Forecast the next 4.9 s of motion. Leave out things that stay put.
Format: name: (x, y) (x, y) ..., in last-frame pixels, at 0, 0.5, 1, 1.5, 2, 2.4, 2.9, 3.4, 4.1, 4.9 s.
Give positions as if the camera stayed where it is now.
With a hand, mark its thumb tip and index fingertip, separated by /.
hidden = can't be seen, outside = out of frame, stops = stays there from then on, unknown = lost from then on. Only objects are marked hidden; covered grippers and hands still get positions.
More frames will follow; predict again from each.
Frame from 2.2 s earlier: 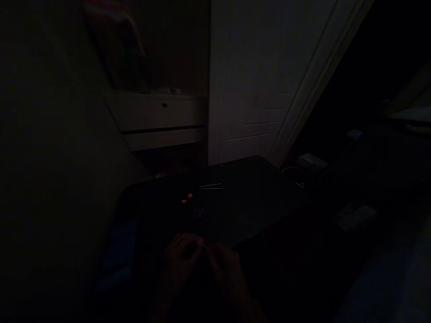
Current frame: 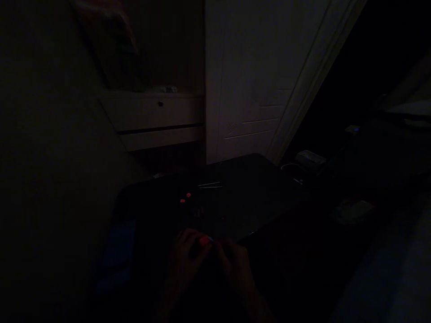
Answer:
small red-handled screwdriver: (216, 243) (221, 241) (220, 248) (220, 251) (221, 251) (221, 247) (217, 246) stops
left hand: (207, 242)/(206, 238) (207, 245)/(208, 239) (207, 246)/(210, 241) (206, 246)/(210, 242) (209, 248)/(211, 244) (208, 247)/(209, 243) (205, 247)/(206, 241) (203, 245)/(204, 242) (201, 248)/(203, 246) (204, 246)/(203, 243)
right hand: (216, 242)/(212, 251) (220, 238)/(219, 248) (217, 248)/(216, 256) (219, 251)/(216, 258) (219, 251)/(216, 261) (220, 248)/(218, 255) (216, 243)/(212, 253) (215, 244)/(210, 245) (213, 253)/(200, 249) (214, 245)/(206, 244)

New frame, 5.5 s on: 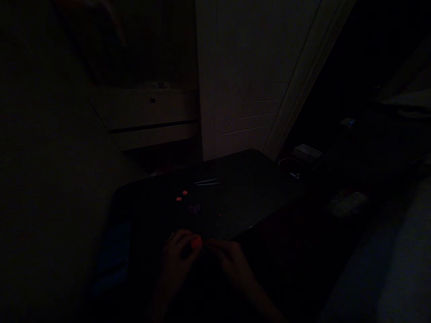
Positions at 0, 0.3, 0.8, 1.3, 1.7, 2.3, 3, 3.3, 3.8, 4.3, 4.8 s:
right hand: (211, 246)/(199, 247) (210, 241)/(201, 241) (213, 242)/(204, 243) (210, 247)/(199, 244) (215, 243)/(205, 242) (212, 249)/(202, 248) (211, 245)/(201, 241) (211, 247)/(202, 246) (214, 240)/(205, 237) (214, 252)/(198, 240) (210, 242)/(205, 244)

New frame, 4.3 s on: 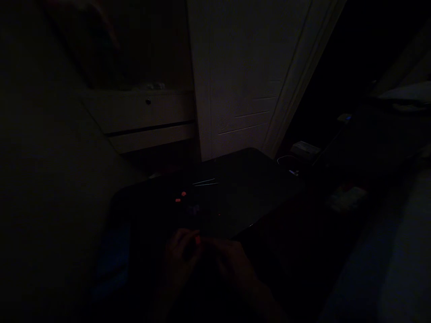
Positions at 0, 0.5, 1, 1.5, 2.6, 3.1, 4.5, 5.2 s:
left hand: (199, 244)/(199, 233) (199, 244)/(197, 237) (202, 248)/(202, 237) (200, 248)/(201, 242) stops
right hand: (213, 252)/(196, 241) (209, 242)/(204, 244) (215, 240)/(208, 240) (212, 242)/(206, 243) (212, 242)/(204, 244) (217, 242)/(209, 244) (216, 247)/(201, 245) (220, 251)/(205, 247)

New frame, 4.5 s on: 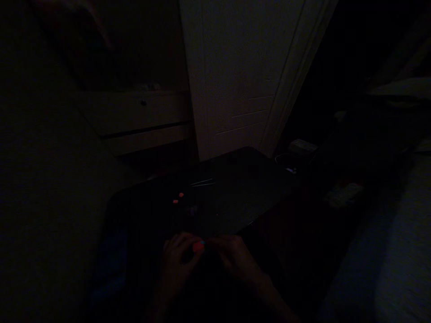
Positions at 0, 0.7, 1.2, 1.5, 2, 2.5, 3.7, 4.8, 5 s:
right hand: (214, 247)/(199, 245) (219, 250)/(203, 248) (212, 241)/(203, 240) (210, 245)/(200, 243) (212, 247)/(205, 249) (209, 240)/(203, 241) (211, 243)/(203, 244) stops

